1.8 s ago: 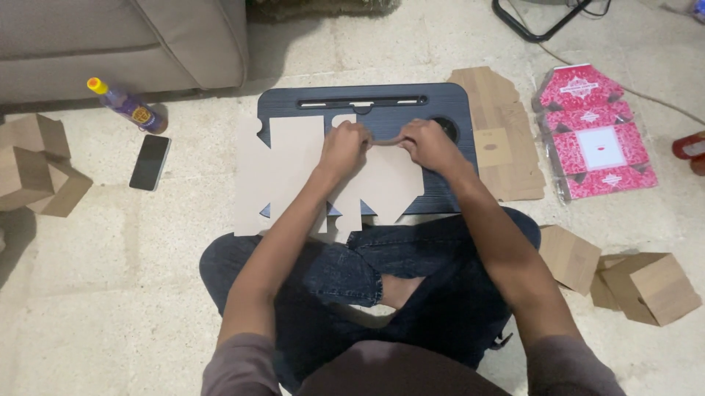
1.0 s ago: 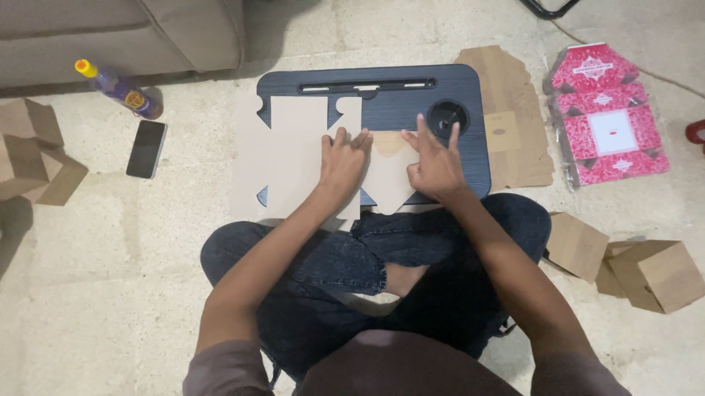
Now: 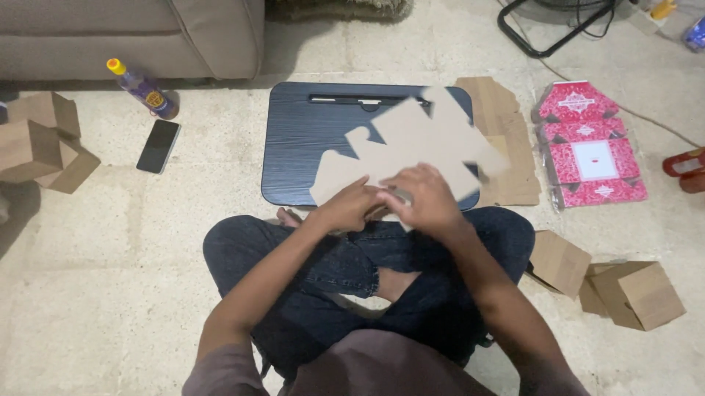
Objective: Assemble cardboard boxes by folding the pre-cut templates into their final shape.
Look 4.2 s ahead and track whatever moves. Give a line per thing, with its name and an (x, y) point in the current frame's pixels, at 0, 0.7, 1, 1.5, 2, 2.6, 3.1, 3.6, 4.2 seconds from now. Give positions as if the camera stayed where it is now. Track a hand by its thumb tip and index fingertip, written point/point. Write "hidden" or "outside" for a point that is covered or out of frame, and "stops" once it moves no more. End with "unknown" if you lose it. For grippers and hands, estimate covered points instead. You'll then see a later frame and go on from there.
brown die-cut cardboard box template: (408, 156) (343, 172) (345, 174) (321, 179) (323, 177) (327, 178) (323, 173) (320, 178) (331, 183)
left hand: (367, 221)/(394, 199) (326, 196)/(340, 187) (410, 170)/(398, 136) (381, 177)/(363, 139) (382, 177)/(367, 137) (384, 151)/(382, 157) (378, 166)/(382, 161) (374, 156)/(381, 149) (341, 157)/(345, 138)
right hand: (379, 198)/(381, 187) (340, 176)/(336, 150) (410, 151)/(439, 119) (393, 158)/(405, 128) (394, 155)/(395, 137) (406, 155)/(402, 152) (394, 180)/(390, 140) (384, 170)/(392, 150) (390, 124)/(397, 153)

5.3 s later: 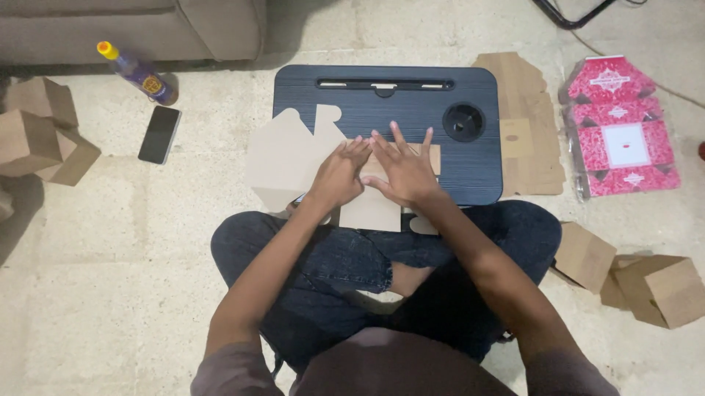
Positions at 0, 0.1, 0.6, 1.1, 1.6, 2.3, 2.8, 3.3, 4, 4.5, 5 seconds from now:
brown die-cut cardboard box template: (342, 171) (342, 167) (344, 174) (383, 169) (376, 173) (374, 176) (369, 176) (375, 182) (385, 182) (392, 168) (390, 169)
left hand: (360, 178)/(371, 145) (364, 176)/(370, 144) (358, 177)/(355, 142) (360, 139)/(346, 100) (340, 152)/(336, 128) (337, 173)/(347, 172) (332, 174)/(341, 171) (303, 177)/(281, 155) (311, 157)/(311, 153) (308, 176)/(314, 158) (298, 188)/(312, 159)
right hand: (359, 179)/(370, 143) (360, 175)/(372, 142) (393, 178)/(393, 137) (362, 181)/(355, 155) (355, 174)/(363, 137) (370, 162)/(349, 154) (376, 158)/(359, 154) (354, 161)/(352, 155) (340, 154)/(338, 149) (346, 160)/(339, 159) (333, 178)/(311, 143)

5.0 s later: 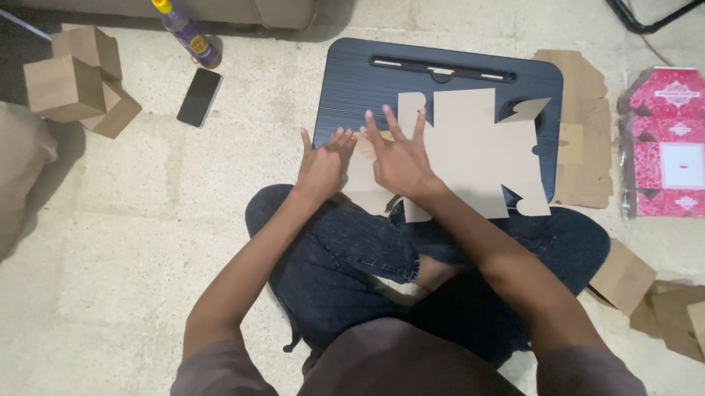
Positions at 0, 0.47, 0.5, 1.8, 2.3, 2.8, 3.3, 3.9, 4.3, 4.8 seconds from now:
brown die-cut cardboard box template: (438, 157) (439, 163) (440, 164) (408, 194) (405, 200) (409, 205) (409, 209) (399, 195) (396, 195) (409, 192)
left hand: (338, 165)/(356, 138) (339, 160)/(329, 132) (337, 158)/(320, 132) (375, 94)/(368, 80) (395, 109)/(395, 102) (396, 112)/(399, 113) (403, 121)/(405, 116) (412, 112)/(410, 111) (397, 119)/(409, 105) (410, 108)/(410, 98)
right hand: (380, 159)/(362, 120) (395, 155)/(378, 120) (394, 153)/(377, 119) (439, 126)/(445, 122) (429, 108)/(425, 101) (437, 113)/(434, 114) (433, 119)/(428, 120) (428, 110)/(426, 115) (421, 139)/(421, 96) (433, 135)/(432, 93)

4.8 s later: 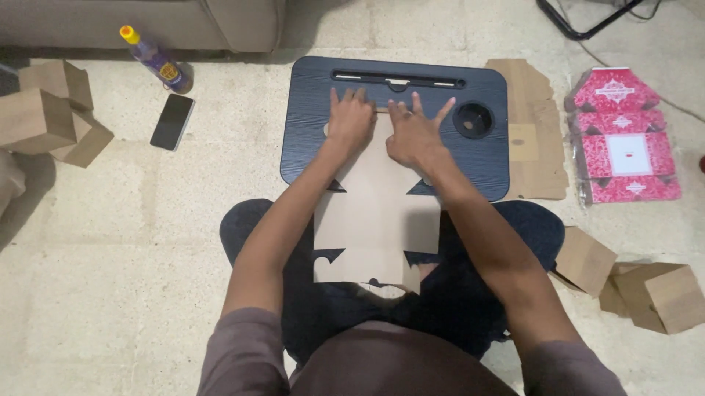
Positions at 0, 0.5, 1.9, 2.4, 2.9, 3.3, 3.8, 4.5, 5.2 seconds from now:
brown die-cut cardboard box template: (378, 196) (407, 161) (384, 139) (389, 131) (379, 145) (370, 145) (368, 143) stops
left hand: (372, 117)/(371, 108) (326, 106)/(329, 110) (323, 178)/(315, 175) (397, 170)/(398, 171) (409, 139)/(401, 147) (404, 136)/(389, 144) (406, 138)/(390, 148) (405, 145)/(394, 153) (403, 148)/(395, 158)
right hand: (393, 140)/(389, 102) (522, 183)/(537, 164) (454, 162)/(456, 157) (480, 185)/(469, 167) (453, 135)/(464, 143) (457, 125)/(458, 134) (442, 136)/(444, 144) (432, 144)/(436, 141) (421, 150)/(417, 149)

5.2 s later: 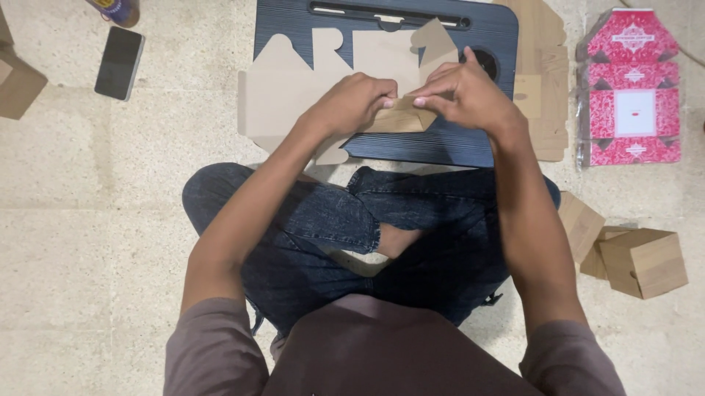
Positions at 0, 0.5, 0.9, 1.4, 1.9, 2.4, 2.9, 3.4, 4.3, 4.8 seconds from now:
brown die-cut cardboard box template: (350, 90) (353, 92) (361, 84) (354, 87) (350, 83) (347, 78) (350, 80) (347, 89) (351, 84) (356, 74)
left hand: (392, 102)/(383, 114) (387, 112)/(378, 117) (401, 98)/(395, 112) (395, 97)/(386, 107) (387, 97)/(380, 111) (391, 97)/(387, 106) (387, 118)/(388, 117) (386, 94)/(390, 106) (331, 134)/(339, 125) (353, 113)/(353, 110)
right hand: (414, 105)/(410, 103) (437, 106)/(443, 106) (420, 92)/(424, 94) (405, 85)/(403, 85) (433, 117)/(437, 95) (425, 120)/(424, 105) (408, 115)/(417, 123) (403, 114)/(400, 107) (403, 118)/(398, 120) (393, 123)/(391, 122)

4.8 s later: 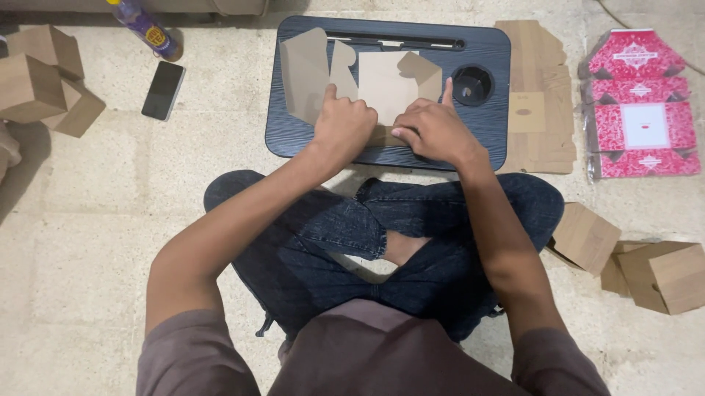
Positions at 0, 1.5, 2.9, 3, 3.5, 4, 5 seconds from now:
brown die-cut cardboard box template: (360, 90) (362, 90) (406, 118) (405, 113) (401, 117) (402, 119) (412, 123)
left hand: (359, 125)/(359, 123) (353, 125)/(352, 122) (395, 91)/(407, 82) (361, 113)/(369, 93) (319, 120)/(319, 123) (330, 122)/(320, 125) (350, 128)/(346, 125)
right hand: (394, 132)/(392, 132) (398, 134)/(398, 132) (383, 175)/(380, 169) (386, 163)/(385, 158) (382, 131)/(377, 138) (371, 119)/(366, 122) (369, 128)/(359, 133)

